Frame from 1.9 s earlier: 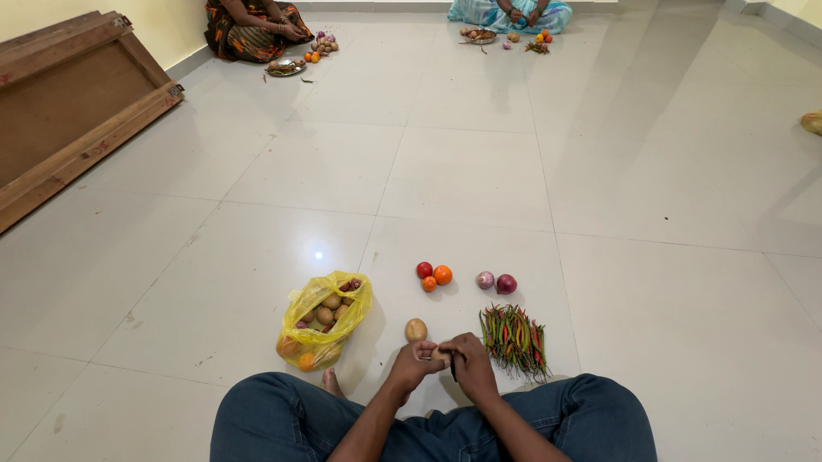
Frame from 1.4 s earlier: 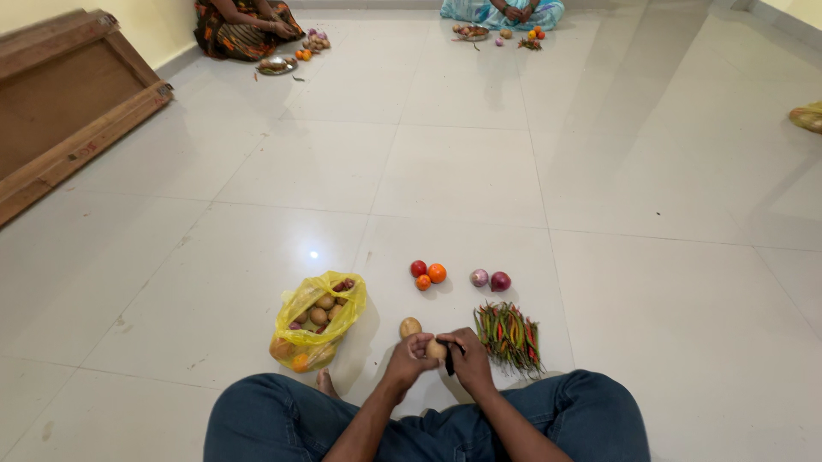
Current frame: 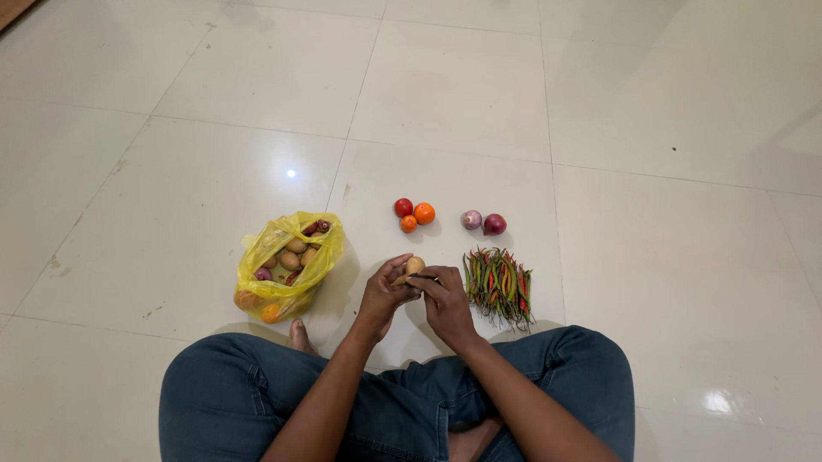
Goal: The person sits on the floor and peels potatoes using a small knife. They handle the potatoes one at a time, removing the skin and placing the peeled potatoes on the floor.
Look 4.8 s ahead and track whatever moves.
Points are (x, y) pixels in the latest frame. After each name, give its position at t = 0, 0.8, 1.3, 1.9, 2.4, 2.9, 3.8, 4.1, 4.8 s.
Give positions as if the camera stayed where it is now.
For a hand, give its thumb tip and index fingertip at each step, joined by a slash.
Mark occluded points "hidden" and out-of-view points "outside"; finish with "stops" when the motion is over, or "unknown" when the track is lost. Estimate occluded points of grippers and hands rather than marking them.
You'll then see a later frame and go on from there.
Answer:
oval brown potato: (414, 267) (420, 278) (400, 261) (418, 278) (420, 278) (422, 283) (420, 274) (411, 266) (407, 276)
left hand: (417, 289)/(413, 256) (424, 296)/(419, 264) (389, 261)/(393, 251) (413, 277)/(419, 260) (413, 278)/(418, 265) (423, 298)/(414, 261) (422, 294)/(418, 259) (416, 290)/(412, 256) (419, 292)/(410, 260)
right hand: (426, 291)/(412, 279) (437, 269)/(422, 260) (417, 287)/(403, 279) (433, 270)/(422, 261) (434, 269)/(423, 260) (435, 269)/(421, 265) (436, 267)/(425, 255) (423, 283)/(409, 271) (425, 275)/(412, 263)

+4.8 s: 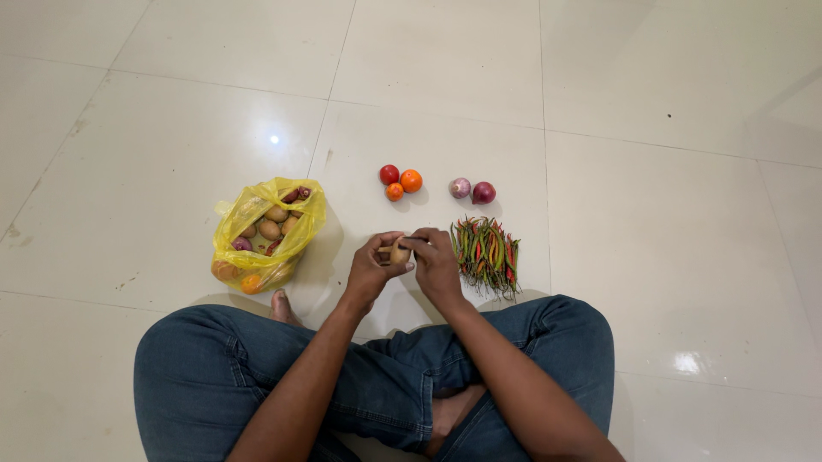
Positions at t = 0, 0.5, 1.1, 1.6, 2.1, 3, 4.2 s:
left hand: (411, 268)/(402, 236) (406, 265)/(402, 238) (408, 272)/(405, 240) (408, 264)/(408, 238) (400, 254)/(393, 227) (409, 275)/(403, 236) (411, 266)/(410, 238)

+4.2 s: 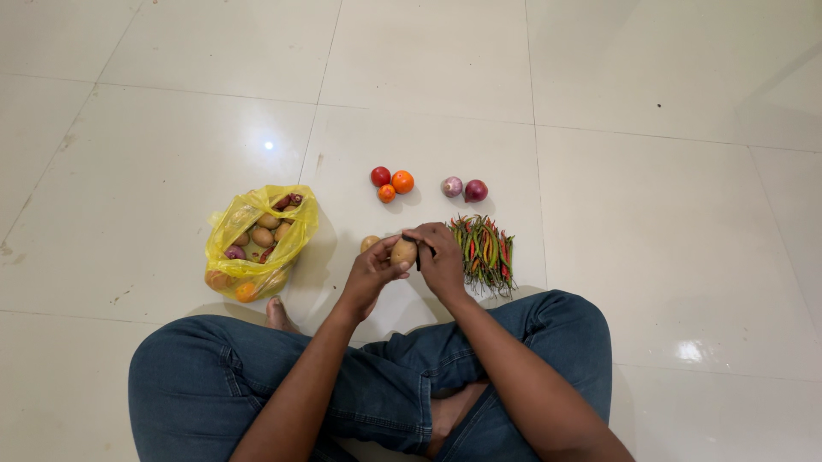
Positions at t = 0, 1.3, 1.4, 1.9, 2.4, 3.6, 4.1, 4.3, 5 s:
oval brown potato: (403, 253) (406, 258) (407, 259) (395, 245) (393, 242) (399, 254) (398, 254) (389, 247) (388, 245)
small black peeling tool: (419, 253) (418, 254) (419, 254) (402, 252) (403, 256) (412, 255) (413, 256) (398, 254) (396, 257)
left hand: (404, 266)/(402, 238) (406, 276)/(397, 236) (406, 279)/(397, 237) (397, 266)/(386, 229) (396, 263)/(390, 229) (403, 264)/(399, 240) (404, 268)/(397, 242) (397, 261)/(391, 235) (394, 259)/(380, 234)
right hand: (421, 242)/(407, 232) (420, 243)/(406, 236) (419, 245)/(406, 238) (411, 253)/(397, 242) (408, 256)/(395, 245) (415, 245)/(402, 236) (413, 247)/(399, 239) (405, 259)/(391, 251) (404, 265)/(388, 253)

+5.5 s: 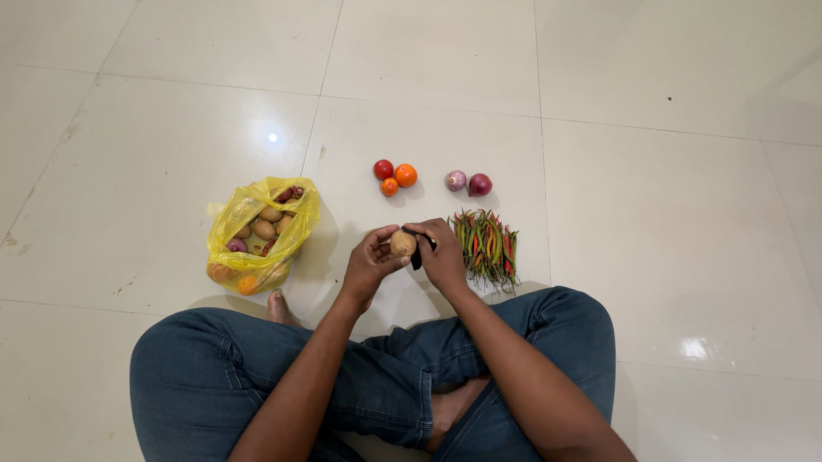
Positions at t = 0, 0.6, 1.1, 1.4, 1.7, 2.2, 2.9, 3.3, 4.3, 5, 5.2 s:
oval brown potato: (403, 243) (405, 252) (400, 241) (401, 248) (403, 259) (403, 279) (405, 264) (412, 268) (406, 250) (406, 251) (388, 235)
small black peeling tool: (417, 250) (422, 251) (421, 245) (409, 241) (412, 246) (415, 266) (414, 256) (419, 256) (415, 242) (412, 248) (396, 247)
left hand: (407, 262)/(398, 230) (404, 271)/(403, 233) (396, 257)/(396, 227) (403, 260)/(401, 233) (407, 273)/(399, 239) (404, 281)/(391, 251) (401, 266)/(387, 243) (410, 281)/(393, 242) (404, 273)/(394, 226) (409, 270)/(389, 224) (391, 251)/(374, 219)
right hand: (420, 237)/(408, 226) (421, 238)/(410, 228) (424, 235)/(416, 223) (413, 243)/(402, 235) (418, 249)/(406, 237) (416, 256)/(406, 244) (419, 263)/(403, 249) (420, 247)/(401, 243) (422, 243)/(403, 228) (417, 251)/(401, 235) (410, 262)/(391, 247)

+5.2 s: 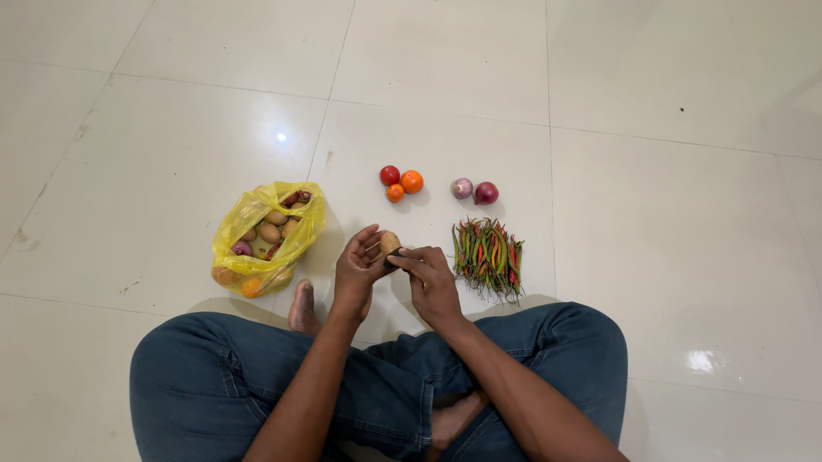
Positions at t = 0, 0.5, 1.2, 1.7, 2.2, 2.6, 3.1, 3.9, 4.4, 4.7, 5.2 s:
oval brown potato: (389, 245) (405, 255) (375, 239) (354, 250) (358, 245) stops
round brown potato: hidden hidden hidden hidden hidden hidden hidden (279, 207) (396, 251) (399, 242) (402, 247)
small black peeling tool: (398, 257) (417, 253) (414, 259) (419, 260) (420, 259) (420, 262) (419, 264) (422, 260) (412, 256) (405, 248) (406, 254)
left hand: (394, 260)/(377, 227) (408, 280)/(403, 234) (379, 242)/(374, 230) (373, 252)/(354, 222) (369, 251)/(356, 224) (285, 229)/(275, 219) (297, 231)/(277, 210) (273, 199)/(280, 200) (387, 254)/(395, 237) (395, 258)/(396, 231) (401, 262)/(400, 233)
right hand: (412, 272)/(393, 257) (422, 250)/(410, 233) (424, 256)/(406, 244) (426, 252)/(413, 243) (427, 252)/(415, 242) (427, 255)/(414, 246) (425, 256)/(411, 246) (426, 253)/(417, 238) (415, 256)/(407, 239) (416, 250)/(405, 240) (418, 257)/(405, 244)

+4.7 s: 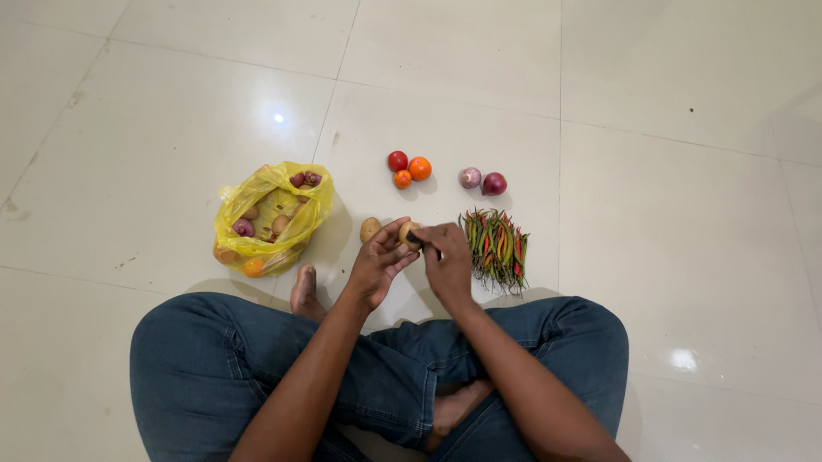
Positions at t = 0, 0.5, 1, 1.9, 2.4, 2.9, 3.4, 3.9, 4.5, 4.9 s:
round brown potato: (410, 234) (413, 239) (416, 247) (417, 248) (414, 250) (409, 237) (414, 244) stops
small black peeling tool: (417, 240) (419, 245) (426, 241) (429, 244) (422, 249) (416, 247) (428, 247) (435, 249) (434, 247) (431, 241)
left hand: (406, 249)/(407, 222) (412, 254)/(412, 224) (419, 263)/(416, 232) (419, 263)/(414, 229) (416, 264)/(415, 233) (412, 250)/(407, 229) (419, 261)/(415, 231) stops

